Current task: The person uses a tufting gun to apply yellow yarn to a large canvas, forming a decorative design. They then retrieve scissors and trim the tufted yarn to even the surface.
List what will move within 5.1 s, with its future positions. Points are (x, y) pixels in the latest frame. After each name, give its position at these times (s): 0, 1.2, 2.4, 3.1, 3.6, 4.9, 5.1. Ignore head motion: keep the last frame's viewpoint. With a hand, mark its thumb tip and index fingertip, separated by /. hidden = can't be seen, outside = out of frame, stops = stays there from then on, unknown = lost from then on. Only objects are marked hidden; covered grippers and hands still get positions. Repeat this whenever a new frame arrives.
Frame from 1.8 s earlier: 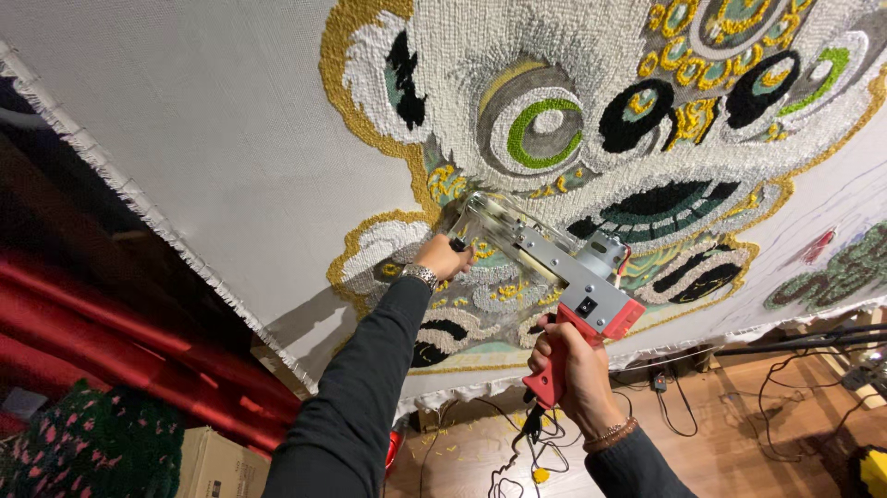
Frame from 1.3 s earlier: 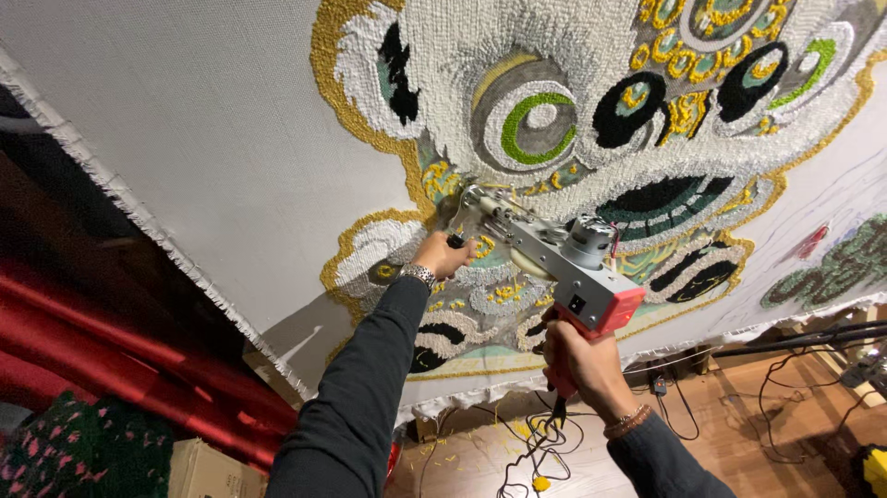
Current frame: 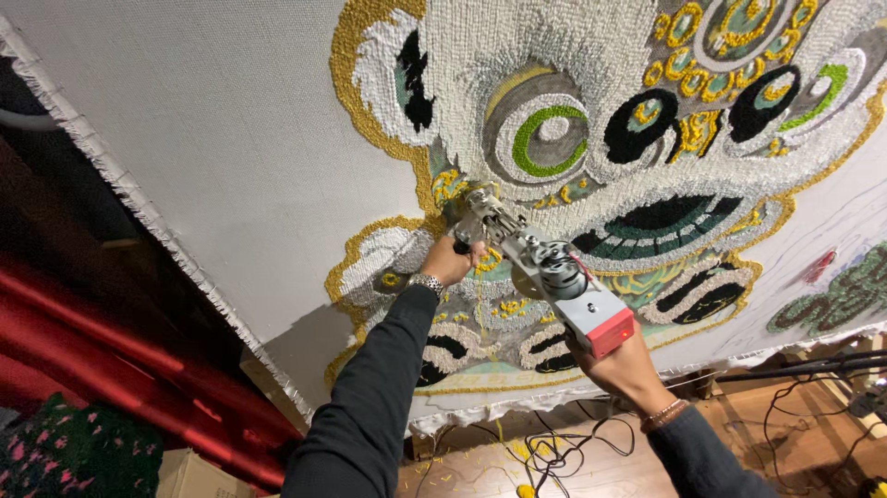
silver and red tufting gun: (552, 279) (617, 319) (607, 329) (599, 319) (578, 301) (556, 276) (555, 281)
left hand: (479, 248)/(477, 258) (521, 288)/(523, 288) (508, 307)/(510, 313) (505, 298)/(506, 305) (496, 279)/(481, 286) (474, 250)/(466, 263) (470, 251)/(459, 264)
right hand: (570, 338)/(571, 313) (624, 387)/(595, 366) (614, 395)/(587, 376) (604, 383)/(579, 364) (578, 360)/(568, 351) (568, 331)/(576, 304) (556, 339)/(556, 341)

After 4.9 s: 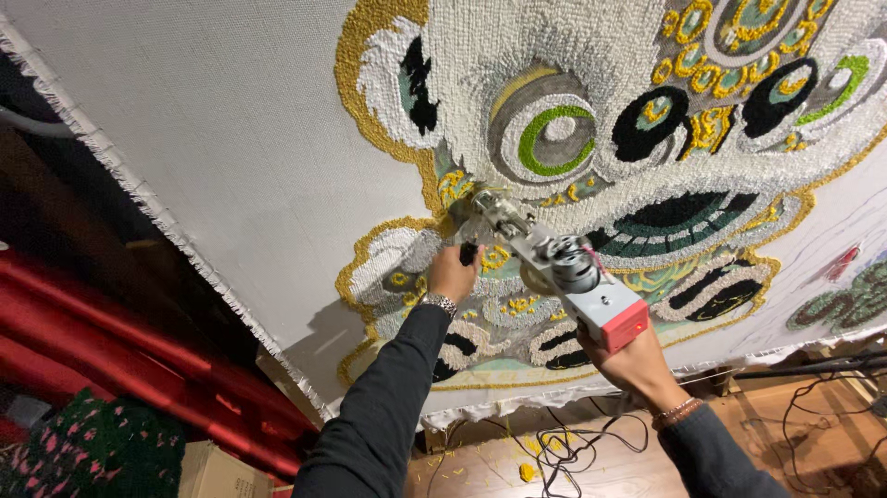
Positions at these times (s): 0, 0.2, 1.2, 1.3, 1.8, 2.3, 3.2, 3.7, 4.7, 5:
silver and red tufting gun: (565, 274) (565, 279) (640, 312) (642, 316) (642, 315) (646, 318) (641, 322) stops
left hand: (483, 248)/(475, 260) (478, 249)/(468, 262) (537, 287)/(542, 291) (540, 288)/(540, 291) (511, 248)/(480, 225) (475, 232)/(468, 223) (475, 238)/(463, 235) (465, 244)/(457, 245) (462, 239)/(455, 245) (471, 238)/(462, 239)
right hand: (578, 330)/(587, 302) (566, 338)/(566, 340) (657, 388)/(622, 366) (658, 392)/(625, 368) (657, 390)/(625, 366) (661, 391)/(630, 367) (653, 394)/(624, 372) stops

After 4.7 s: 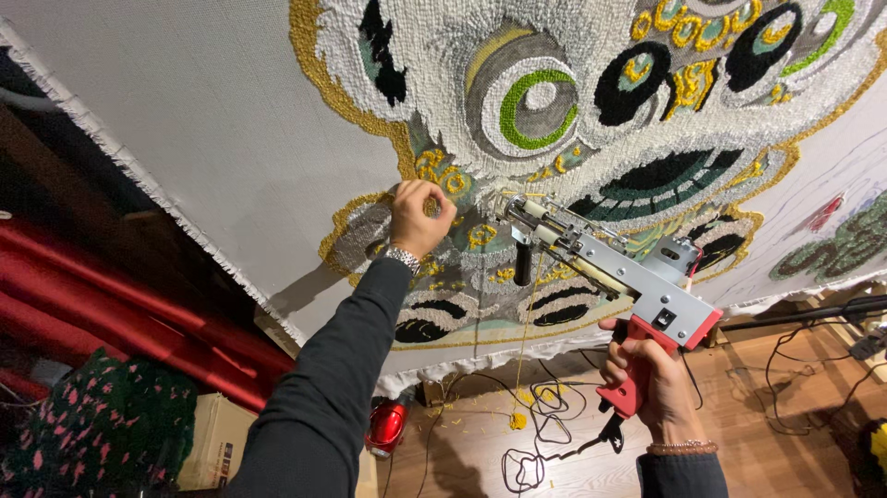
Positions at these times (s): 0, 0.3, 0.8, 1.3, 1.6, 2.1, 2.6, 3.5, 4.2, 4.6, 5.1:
silver and red tufting gun: (621, 277) (622, 277) (616, 281) (600, 292) (610, 293) (608, 284) (612, 280) (599, 274) (559, 264) stops
left hand: (445, 198)/(438, 204) (454, 196)/(446, 198) (445, 204)/(437, 197) (514, 285)/(503, 267) (504, 289)/(506, 292) (501, 282)/(499, 291) (503, 277)/(500, 286) (500, 272)/(497, 280) (458, 238)/(447, 242) (454, 239)/(444, 238) (452, 237)/(440, 236)
right hand: (630, 344)/(605, 325) (630, 345)/(605, 326) (628, 349)/(603, 334) (624, 361)/(593, 351) (627, 359)/(597, 347) (623, 350)/(591, 337) (623, 347)/(594, 331) (608, 339)/(580, 323) (542, 304)/(531, 302) stops

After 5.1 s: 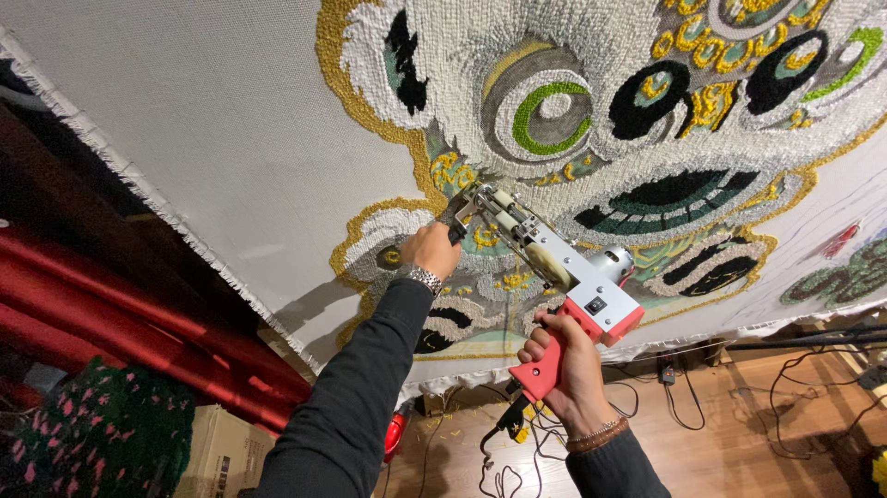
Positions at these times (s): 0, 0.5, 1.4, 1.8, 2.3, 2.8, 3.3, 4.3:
silver and red tufting gun: (568, 274) (573, 272) (549, 278) (546, 273) (543, 269) (543, 264) (547, 266) (666, 278)
left hand: (459, 245)/(447, 244) (462, 247)/(452, 242) (463, 236)/(453, 243) (462, 235)/(453, 243) (465, 226)/(453, 244) (466, 228)/(460, 232) (473, 228)/(467, 232) (553, 255)/(553, 256)
right hand: (550, 317)/(541, 317) (554, 320)/(542, 316) (538, 337)/(540, 329) (538, 332)/(540, 324) (545, 331)/(548, 317) (571, 331)/(572, 298) (573, 333)/(577, 294) (679, 347)/(654, 315)

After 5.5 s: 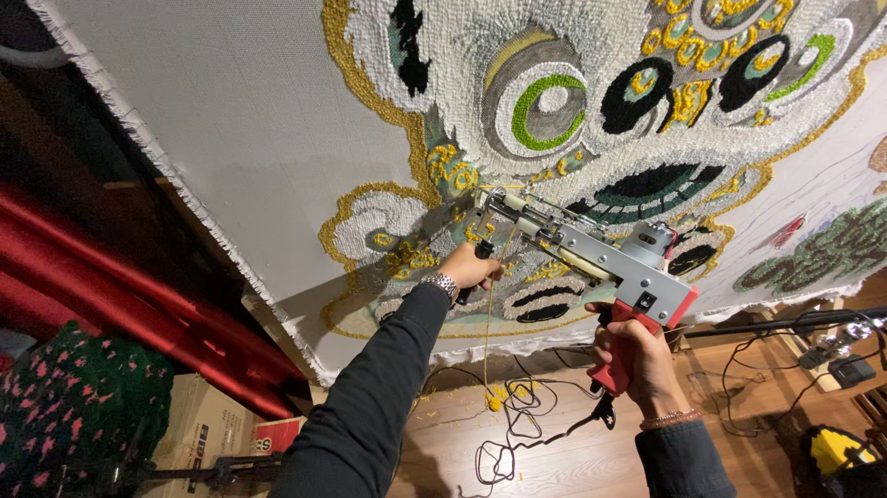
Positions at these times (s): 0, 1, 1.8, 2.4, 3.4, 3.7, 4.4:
silver and red tufting gun: (607, 264) (593, 268) (541, 251) (551, 250) (582, 261) (636, 272) (642, 278)
left hand: (499, 266)/(497, 273) (506, 253)/(498, 261) (478, 213)/(455, 229) (476, 211)/(455, 227) (509, 231)/(508, 227) (541, 243)/(542, 255) (478, 191)/(477, 197)
right hand: (614, 325)/(591, 309) (598, 331)/(581, 308) (550, 306)/(555, 292) (546, 310)/(542, 302) (577, 324)/(591, 309) (648, 344)/(629, 317) (648, 354)/(625, 323)

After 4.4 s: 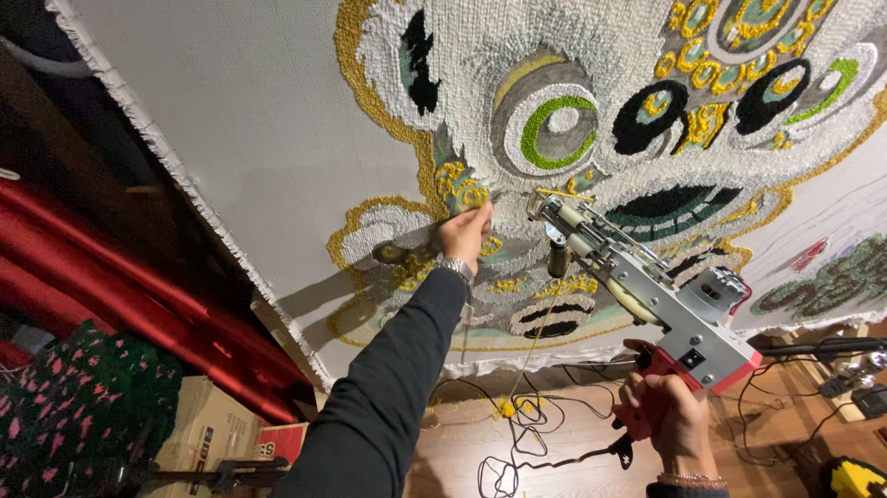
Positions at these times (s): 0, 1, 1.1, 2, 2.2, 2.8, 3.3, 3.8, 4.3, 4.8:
silver and red tufting gun: (651, 300) (642, 301) (641, 301) (642, 300) (639, 299) (638, 301) (636, 308) stops
left hand: (488, 207)/(487, 212) (483, 207)/(472, 205) (482, 203)/(472, 203) (470, 216)/(465, 213) (481, 211)/(469, 208) (466, 224)/(461, 225) (488, 219)/(482, 211) (492, 239)/(468, 220) (489, 255)/(486, 244) (470, 232)/(473, 187)
right hand: (656, 379)/(633, 345) (644, 378)/(620, 347) (643, 380)/(621, 348) (641, 374)/(618, 345) (642, 379)/(635, 346) (642, 380)/(638, 346) (641, 385)/(632, 351) (638, 380)/(612, 353) stops

